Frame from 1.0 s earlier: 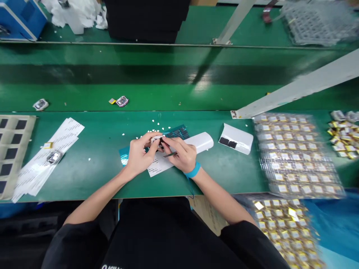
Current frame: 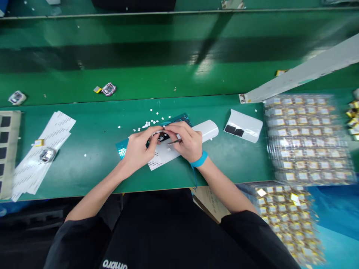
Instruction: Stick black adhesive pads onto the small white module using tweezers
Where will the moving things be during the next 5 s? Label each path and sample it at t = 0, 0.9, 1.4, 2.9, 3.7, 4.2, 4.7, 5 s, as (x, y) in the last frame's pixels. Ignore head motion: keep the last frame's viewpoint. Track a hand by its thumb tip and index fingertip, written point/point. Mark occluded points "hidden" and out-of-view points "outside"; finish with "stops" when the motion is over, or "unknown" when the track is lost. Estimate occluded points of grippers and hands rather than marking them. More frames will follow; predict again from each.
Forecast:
small white module with yellow battery: (160, 136) (156, 137) (159, 139) (145, 160) (149, 153) (157, 150) (156, 150) (159, 151)
metal tweezers: (176, 141) (173, 147) (177, 147) (171, 136) (177, 132) stops
left hand: (158, 134)/(166, 131) (156, 132)/(158, 132) (159, 136)/(156, 139) (146, 162)/(151, 161) (153, 152)/(155, 146) (165, 153)/(163, 141) (164, 153)/(162, 141) (161, 152)/(163, 144)
right hand: (168, 130)/(162, 128) (170, 135)/(160, 132) (169, 136)/(158, 130) (162, 131)/(165, 148) (170, 130)/(167, 135) (170, 133)/(165, 141) stops

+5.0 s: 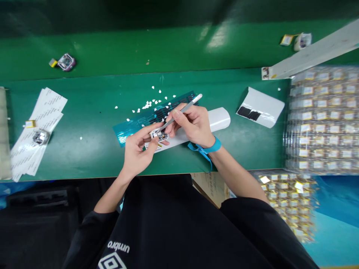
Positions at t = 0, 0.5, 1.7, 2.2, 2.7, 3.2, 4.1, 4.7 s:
small white module with yellow battery: (159, 134) (159, 135) (151, 134) (140, 104) (145, 106) (143, 109) (146, 108) (140, 103)
metal tweezers: (181, 113) (181, 112) (178, 115) (196, 114) (184, 137) (178, 142) (177, 140) (178, 133)
left hand: (162, 135)/(165, 126) (161, 136)/(167, 125) (152, 132)/(157, 131) (142, 105)/(143, 104) (150, 109)/(138, 113) (151, 113)/(135, 120) (153, 113)/(142, 118) (150, 111)/(141, 112)
right hand: (172, 112)/(168, 122) (172, 112)/(168, 123) (164, 117)/(158, 118) (178, 113)/(174, 110) (166, 130)/(159, 128) (162, 137)/(154, 135) (162, 133)/(154, 131) (165, 127)/(155, 122)

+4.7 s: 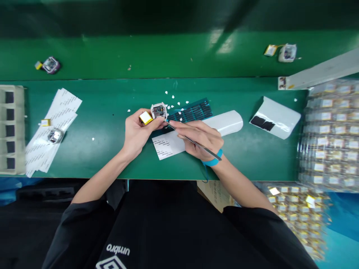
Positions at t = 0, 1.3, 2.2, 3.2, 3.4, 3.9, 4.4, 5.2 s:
small white module with yellow battery: (159, 111) (105, 56) stops
small white module with yellow battery: (56, 135) (50, 136) (170, 126) (165, 127) (166, 130) (167, 132) (166, 131) (171, 139)
metal tweezers: (194, 142) (197, 143) (191, 154) (193, 144) (191, 143) (185, 145) (182, 145) (207, 131)
left hand: (165, 118)/(155, 118) (49, 131)/(54, 134) (174, 127)/(181, 128) (168, 123)/(172, 125) (168, 127)/(173, 128) (169, 130)/(171, 130) (167, 129)/(168, 127) (176, 136)/(169, 136)
right hand: (179, 134)/(172, 131) (180, 134)/(172, 134) (179, 132)/(174, 126) (178, 134)/(171, 133) (175, 132)/(172, 131) (183, 126)/(173, 121) (185, 129)/(170, 126) (178, 129)/(175, 133)

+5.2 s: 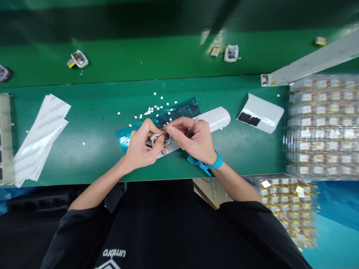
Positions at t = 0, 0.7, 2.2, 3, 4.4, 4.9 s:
small white module with yellow battery: (159, 139) (158, 133) (157, 145) (161, 147) (137, 103) (148, 112)
metal tweezers: (192, 129) (184, 123) (182, 125) (184, 125) (195, 124) (187, 140)
left hand: (165, 136)/(158, 136) (165, 132)/(163, 125) (161, 147)/(163, 135) (165, 150)/(165, 136) (139, 107)/(139, 101) (148, 117)/(150, 108)
right hand: (164, 129)/(164, 132) (161, 129)/(165, 130) (171, 128)/(167, 136) (168, 132)/(165, 139) (181, 120)/(174, 112) (172, 137)/(169, 126)

